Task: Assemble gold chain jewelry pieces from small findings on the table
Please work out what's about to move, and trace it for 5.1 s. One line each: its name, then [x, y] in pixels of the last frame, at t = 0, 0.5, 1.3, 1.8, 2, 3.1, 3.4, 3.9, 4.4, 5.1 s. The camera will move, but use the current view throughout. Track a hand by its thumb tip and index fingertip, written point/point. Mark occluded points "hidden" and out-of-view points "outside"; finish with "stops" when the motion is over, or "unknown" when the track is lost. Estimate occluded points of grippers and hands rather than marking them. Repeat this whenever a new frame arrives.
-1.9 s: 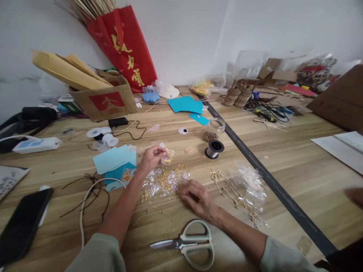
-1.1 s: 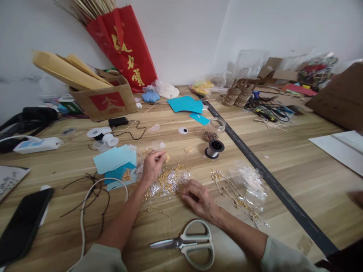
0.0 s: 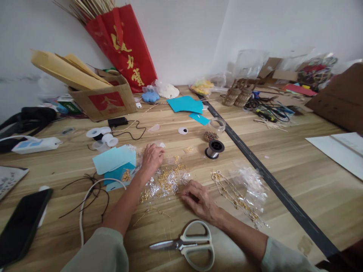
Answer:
thin wire strand with gold beads: [159, 212] [159, 212] [159, 212] [159, 212] [159, 212] [169, 212] [169, 213] [168, 213] [171, 213] [173, 213]
left hand: [162, 154]/[165, 154] [162, 155]/[164, 158] [163, 154]/[165, 159] [163, 153]/[163, 153] [167, 167]/[165, 166] [175, 197]/[173, 194] [174, 197]/[172, 196] [173, 197]/[172, 196] [176, 200]/[175, 199] [180, 201]/[177, 201]
right hand: [183, 196]/[182, 200] [183, 196]/[182, 200] [183, 196]/[182, 200] [183, 196]/[183, 200] [183, 196]/[183, 200] [184, 198]/[183, 201] [185, 198]/[182, 202] [184, 199]/[182, 201] [187, 200]/[183, 201] [186, 204]/[183, 205]

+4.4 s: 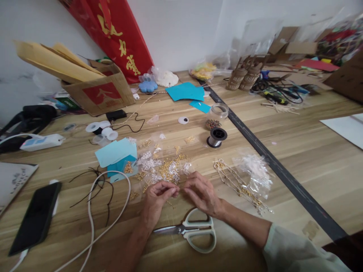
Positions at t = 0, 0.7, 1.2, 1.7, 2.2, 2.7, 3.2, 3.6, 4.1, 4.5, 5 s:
left hand: [177, 189]/[175, 189] [180, 190]/[177, 190] [180, 191]/[178, 190] [180, 191]/[178, 190] [180, 192]/[179, 191] [181, 194]/[180, 193] [178, 189]/[177, 194] [175, 188]/[175, 193] [178, 191]/[179, 195] [178, 191]/[180, 196] [175, 193]/[177, 199]
right hand: [187, 189]/[183, 191] [186, 193]/[183, 194] [185, 192]/[183, 194] [185, 193]/[183, 194] [184, 194]/[182, 195] [184, 193]/[182, 194] [184, 193]/[180, 192] [183, 196]/[180, 191] [182, 196]/[179, 195] [182, 194]/[179, 194] [182, 195]/[176, 196]

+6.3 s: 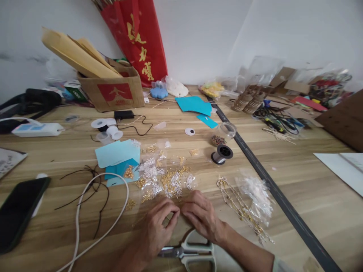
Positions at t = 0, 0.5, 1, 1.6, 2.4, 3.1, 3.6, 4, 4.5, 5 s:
left hand: [177, 209]/[180, 216] [176, 209]/[180, 216] [176, 209]/[179, 217] [176, 212]/[180, 219] [176, 210]/[179, 217] [175, 208]/[178, 216] [174, 209]/[178, 215] [174, 209]/[178, 216] [178, 219]/[183, 225] [189, 237]/[178, 247]
right hand: [186, 213]/[181, 214] [186, 214]/[181, 214] [184, 213]/[180, 213] [185, 214]/[180, 216] [186, 213]/[182, 214] [186, 211]/[183, 214] [186, 211]/[183, 214] [187, 209]/[184, 213] [189, 205]/[187, 209] [189, 205]/[187, 209]

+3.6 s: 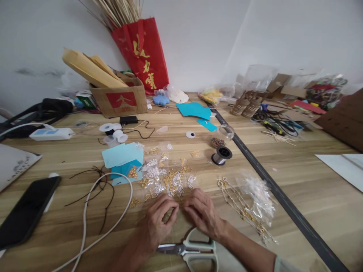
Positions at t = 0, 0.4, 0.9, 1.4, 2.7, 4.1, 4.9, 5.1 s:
thin wire strand with gold beads: [180, 207] [180, 207] hidden hidden [162, 213] stops
left hand: [176, 205]/[180, 211] [176, 206]/[179, 212] [180, 214]/[184, 220] [190, 230]/[180, 241] [152, 192]/[156, 184] [154, 183]/[157, 183] [158, 179]/[159, 180] [158, 179]/[159, 180]
right hand: [187, 208]/[185, 211] [188, 206]/[186, 210] [190, 202]/[188, 206] [190, 202]/[188, 206] [190, 202]/[188, 206] [190, 202]/[189, 205] [202, 182]/[202, 187] [203, 181]/[203, 186]

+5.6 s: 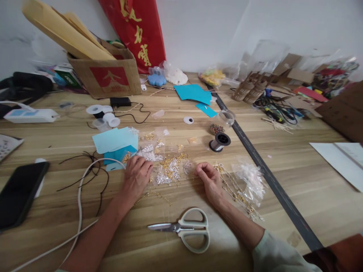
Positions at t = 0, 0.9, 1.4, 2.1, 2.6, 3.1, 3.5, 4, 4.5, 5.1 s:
thin wire strand with gold beads: [159, 195] [159, 195] [160, 196] [169, 201] stops
left hand: [153, 164]/[154, 166] [149, 163]/[149, 166] [154, 168]/[151, 168] [175, 190]/[175, 189] stops
right hand: [198, 168]/[198, 172] [196, 169]/[196, 174] [193, 173]/[193, 176] [183, 192]/[181, 195] stops

